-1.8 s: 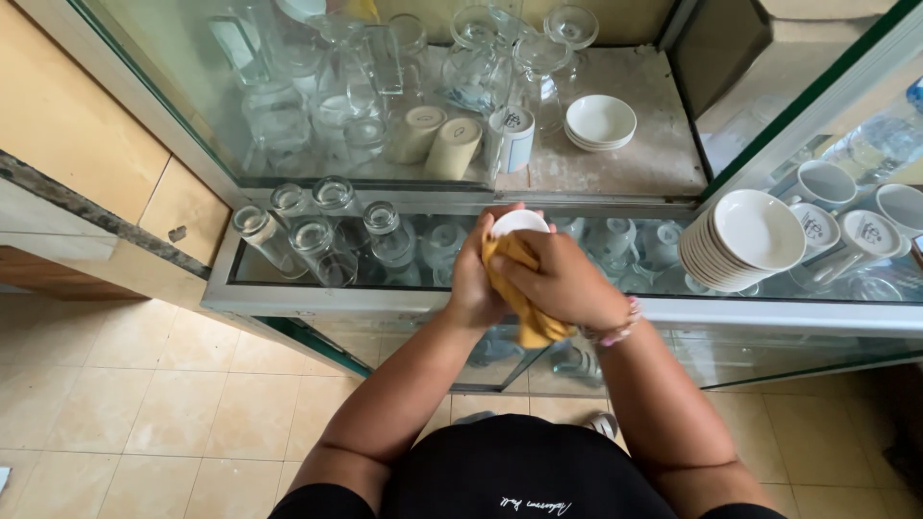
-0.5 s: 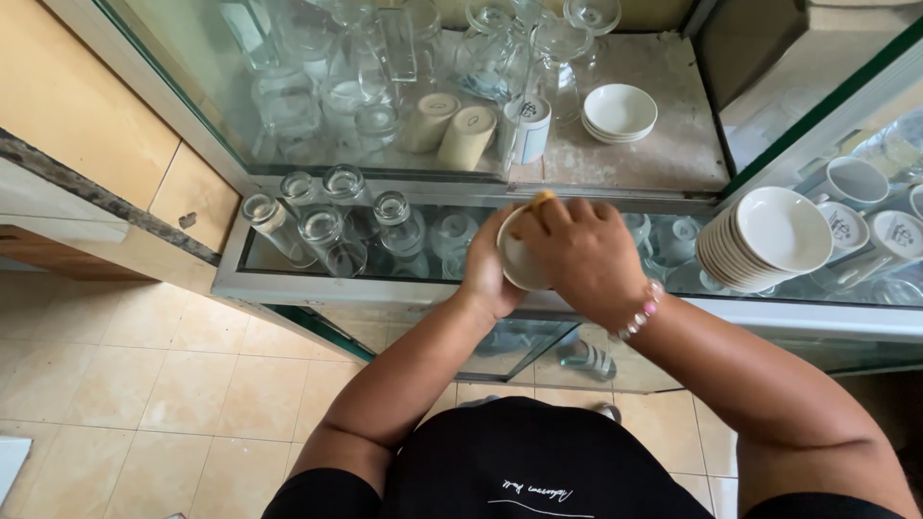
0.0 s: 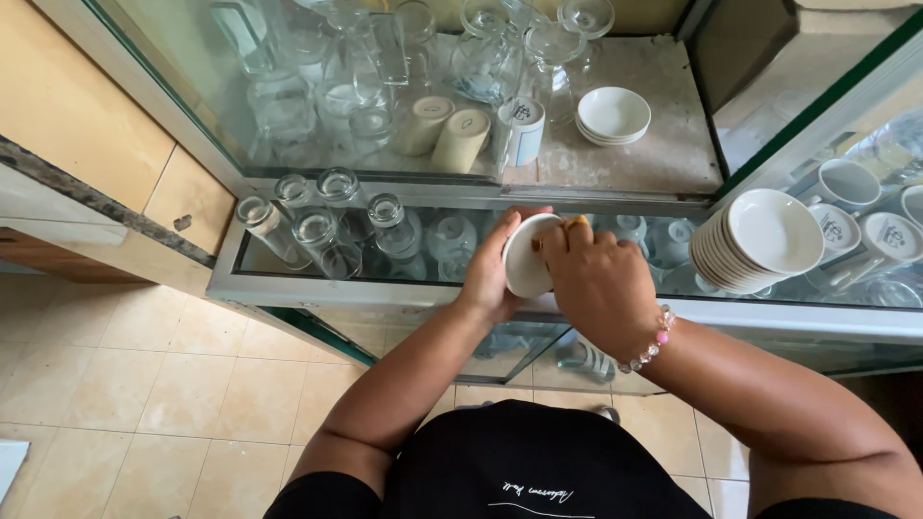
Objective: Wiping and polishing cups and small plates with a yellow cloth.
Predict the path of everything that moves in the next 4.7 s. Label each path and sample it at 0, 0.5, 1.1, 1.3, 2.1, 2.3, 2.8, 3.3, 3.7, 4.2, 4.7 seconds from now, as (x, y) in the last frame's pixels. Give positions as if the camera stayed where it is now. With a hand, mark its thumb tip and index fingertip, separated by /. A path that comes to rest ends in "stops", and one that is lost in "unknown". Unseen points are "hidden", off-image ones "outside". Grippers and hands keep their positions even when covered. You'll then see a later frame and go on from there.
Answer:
yellow cloth: (567, 228) (518, 271) (531, 278) (544, 284) (539, 272) (537, 295) (551, 257) (547, 233) (547, 229) (559, 233) (541, 282)
right hand: (560, 259)/(564, 244) (504, 263)/(524, 255) (507, 259)/(526, 257) (516, 269)/(531, 266) (529, 235)/(527, 225) (515, 271)/(519, 261) (541, 227)/(561, 229) (545, 240)/(553, 217) (545, 242)/(545, 230) (560, 254)/(561, 244) (521, 270)/(533, 260)

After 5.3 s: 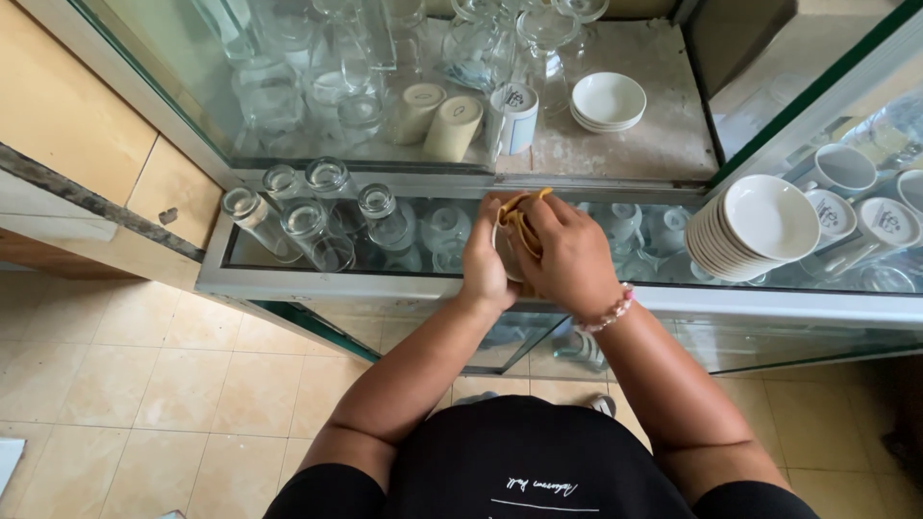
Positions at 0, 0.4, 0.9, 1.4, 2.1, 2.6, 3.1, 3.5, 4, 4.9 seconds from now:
yellow cloth: (522, 231) (531, 221) (515, 261) (522, 264) (528, 266) (517, 276) (529, 288) (526, 269) (524, 274) (520, 217)
right hand: (514, 238)/(527, 215) (524, 225)/(536, 206) (498, 257)/(507, 244) (506, 246)/(515, 235) (512, 270)/(523, 259) (500, 259)/(504, 251) (510, 262)/(505, 253) (513, 230)/(515, 220) (506, 262)/(528, 254) (532, 235)/(526, 220)

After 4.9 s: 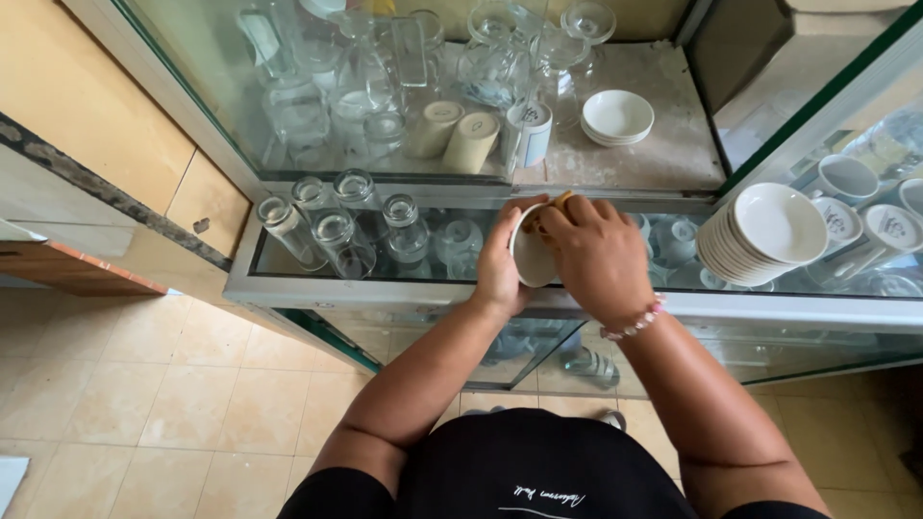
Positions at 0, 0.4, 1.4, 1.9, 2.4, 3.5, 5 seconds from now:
small white saucer: (538, 245) (537, 245) (542, 236) (537, 243) (539, 244) (574, 244) (575, 253)
yellow cloth: (542, 223) (546, 227) (549, 289) (545, 271) (549, 276) (584, 257) (590, 236)
left hand: (509, 212)/(539, 199) (508, 215)/(538, 200) (507, 216)/(540, 203) (510, 217)/(534, 213) (517, 220)/(546, 207) (552, 214)/(582, 204) (553, 218)/(584, 209)
right hand: (554, 240)/(549, 226) (556, 236)/(557, 222) (522, 257)/(523, 257) (535, 225)/(537, 230) (544, 246)/(551, 242) (584, 259)/(578, 234) (598, 245)/(599, 226)

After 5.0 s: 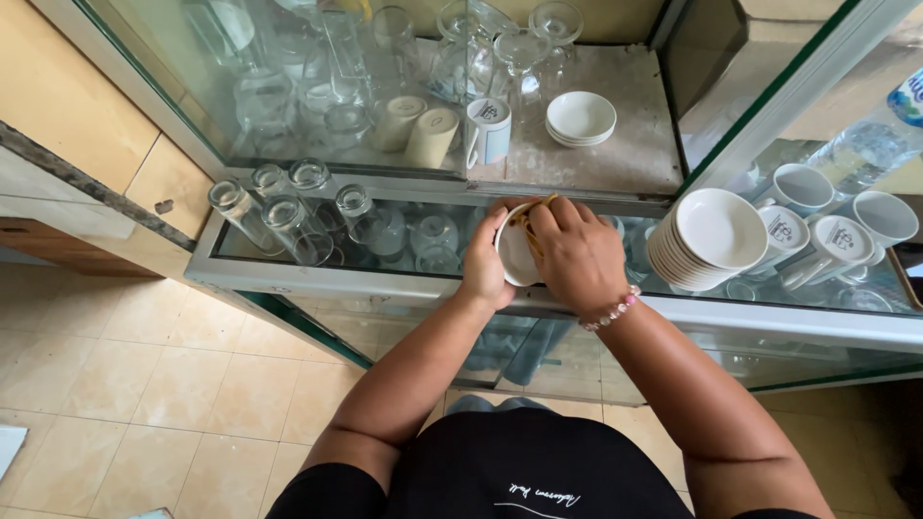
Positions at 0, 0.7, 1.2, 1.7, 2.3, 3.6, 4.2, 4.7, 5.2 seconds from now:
yellow cloth: (531, 228) (524, 228) (531, 223) (526, 242) (526, 276) (525, 293) (529, 296) (542, 259) (536, 292)
right hand: (539, 238)/(538, 218) (532, 244)/(537, 226) (529, 230)/(538, 213) (522, 248)/(535, 226) (516, 237)/(509, 234) (506, 267)/(517, 275) (507, 267)/(512, 258) (535, 214)/(528, 216) (515, 257)/(512, 252)

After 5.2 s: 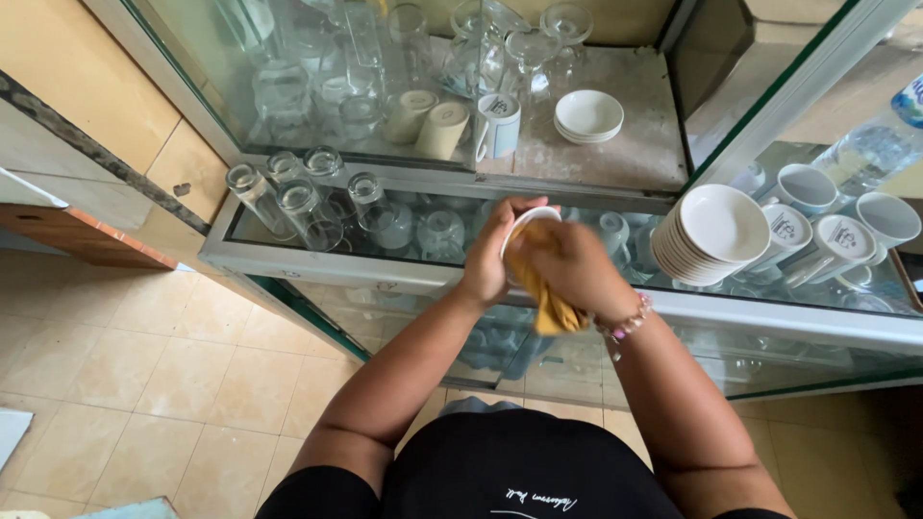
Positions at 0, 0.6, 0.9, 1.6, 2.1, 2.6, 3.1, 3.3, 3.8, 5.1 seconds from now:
small white saucer: (529, 239) (527, 243) (527, 243) (530, 243) (530, 241) (528, 234) (527, 235) (523, 240) (529, 231) (528, 208)
yellow cloth: (541, 284) (533, 230) (534, 232) (542, 216) (545, 240) (527, 253) (536, 288) (528, 262) (528, 264) (582, 213)
left hand: (500, 211)/(534, 205) (505, 208)/(538, 198) (504, 208)/(535, 198) (509, 204)/(536, 210) (508, 207)/(539, 201) (507, 209)/(535, 200) (502, 209)/(530, 201) (507, 210)/(535, 201) (511, 207)/(539, 198) (461, 214)/(492, 210)
right hand: (521, 249)/(519, 244) (546, 239)/(541, 222) (546, 246)/(538, 221) (543, 229)/(547, 208) (547, 251)/(544, 227) (522, 220)/(532, 212) (508, 263)/(509, 256) (520, 225)/(525, 217) (513, 252)/(521, 238) (545, 220)/(586, 188)

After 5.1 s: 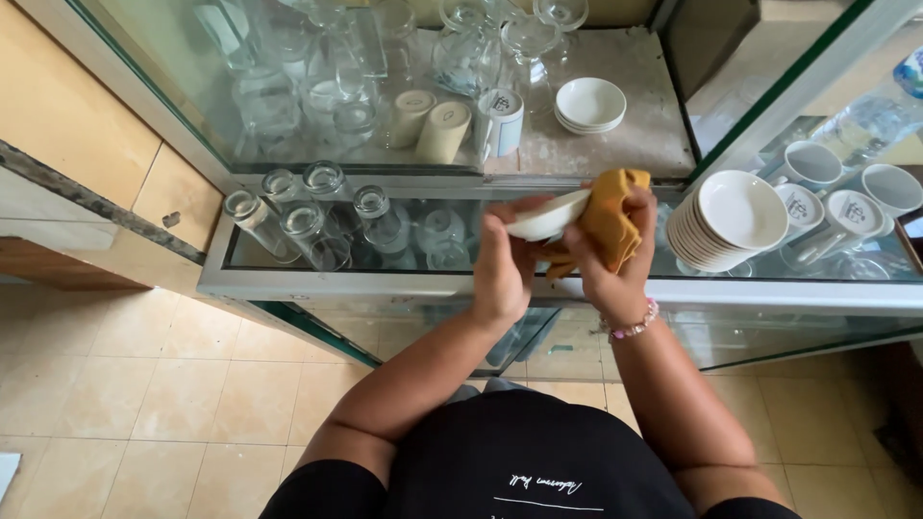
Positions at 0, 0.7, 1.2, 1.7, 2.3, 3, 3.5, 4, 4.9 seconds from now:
small white saucer: (548, 218) hidden hidden hidden (555, 296) (574, 285) (557, 251) (579, 280) (575, 265)
yellow cloth: (607, 221) (541, 253) (559, 254) (542, 294) (574, 297) (601, 285) (568, 308) (622, 272) (601, 288)
left hand: (477, 228)/(509, 221) (507, 257)/(543, 220) (493, 283)/(539, 235) (530, 306)/(561, 254) (530, 293)/(560, 249) (552, 285)/(580, 243) (510, 253)/(552, 214) (529, 271)/(572, 233) (529, 267)/(569, 225)
right hand: (569, 230)/(610, 194) (511, 317)/(501, 255) (523, 359)/(554, 241) (552, 316)/(543, 299) (583, 293)/(619, 206) (634, 305)/(656, 191) (566, 308)/(608, 227) (663, 257)/(664, 174) (629, 284)/(641, 195)

